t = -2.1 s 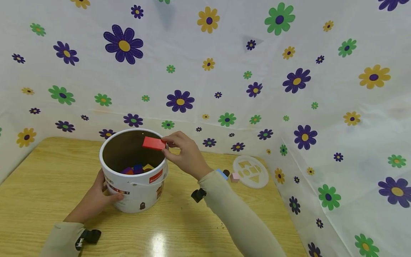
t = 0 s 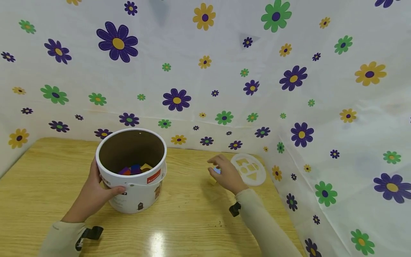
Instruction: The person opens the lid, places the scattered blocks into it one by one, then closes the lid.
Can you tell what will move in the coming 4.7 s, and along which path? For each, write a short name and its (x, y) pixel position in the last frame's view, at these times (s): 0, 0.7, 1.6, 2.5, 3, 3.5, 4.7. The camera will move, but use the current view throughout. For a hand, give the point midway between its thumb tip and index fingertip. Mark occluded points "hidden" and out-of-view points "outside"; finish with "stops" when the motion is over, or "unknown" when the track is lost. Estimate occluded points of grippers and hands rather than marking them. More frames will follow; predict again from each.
yellow block: hidden (214, 179) (214, 179) (211, 185) (211, 185) (210, 178) (158, 143)
right hand: (208, 164) (216, 181) (215, 179) (213, 183) (213, 184) (212, 176) (164, 144)

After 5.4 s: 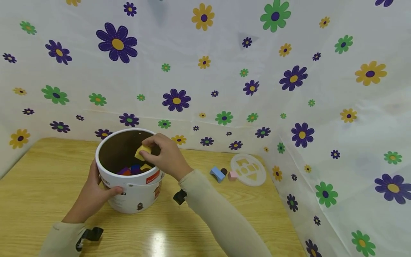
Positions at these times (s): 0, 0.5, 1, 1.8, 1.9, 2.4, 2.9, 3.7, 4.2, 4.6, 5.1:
light blue rectangular block: (218, 174) (218, 174) (218, 174) (218, 174) (218, 174) (218, 174) (212, 182) (211, 184) (211, 185) (211, 182) (200, 157)
right hand: (145, 149) (145, 148) (167, 149) (224, 178) (224, 179) (222, 178) (218, 183) (217, 185) (217, 186) (217, 182) (207, 160)

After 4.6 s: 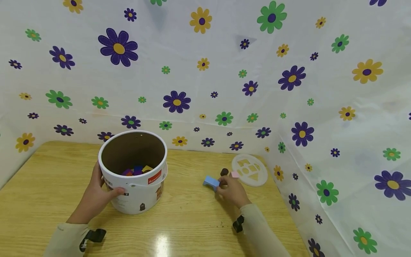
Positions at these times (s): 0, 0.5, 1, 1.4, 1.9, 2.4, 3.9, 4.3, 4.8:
light blue rectangular block: (212, 183) (200, 158) (170, 140) (147, 144) (136, 149) (124, 173) hidden hidden hidden
pink cube block: (235, 175) (235, 175) (235, 175) (235, 175) (235, 175) (235, 175) (234, 175) (232, 179) (228, 182)
right hand: (218, 183) (207, 160) (180, 145) (159, 148) (149, 151) (149, 151) (234, 175) (232, 179) (228, 182)

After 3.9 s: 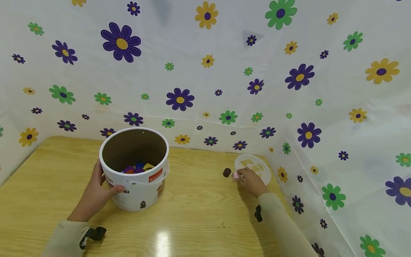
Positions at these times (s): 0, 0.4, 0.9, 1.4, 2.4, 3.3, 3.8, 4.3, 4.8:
pink cube block: (236, 176) (234, 179) (231, 182) (227, 184) (226, 184) (202, 156) (166, 141) (148, 152) hidden
right hand: (237, 175) (235, 179) (230, 182) (227, 183) (227, 184) (205, 156) (172, 142) (154, 151) (149, 155)

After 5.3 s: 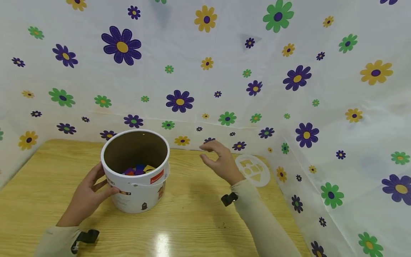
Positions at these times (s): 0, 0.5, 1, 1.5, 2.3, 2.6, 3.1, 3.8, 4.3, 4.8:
dark brown cylinder block: (227, 173) (227, 173) (227, 172) (226, 172) (211, 162) (201, 158) (181, 148) hidden hidden hidden
right hand: (201, 152) (228, 167) (228, 168) (226, 169) (212, 161) (203, 158) (184, 148) (161, 153) (183, 153) (224, 164)

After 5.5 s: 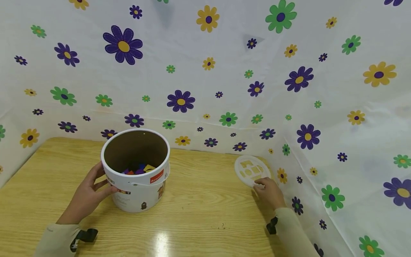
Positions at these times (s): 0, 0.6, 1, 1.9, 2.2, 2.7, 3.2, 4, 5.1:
white shape-sorter lid: (253, 172) (253, 171) (253, 172) (252, 173) (248, 171) (216, 149) (164, 138) (133, 151) (135, 151)
left hand: (117, 169) (117, 169) (117, 170) (117, 170) (117, 170) (117, 169) (117, 170) (113, 165) (120, 153)
right hand: (254, 183) (254, 185) (254, 185) (251, 186) (246, 180) (218, 165) (176, 162) (153, 162) (166, 149)

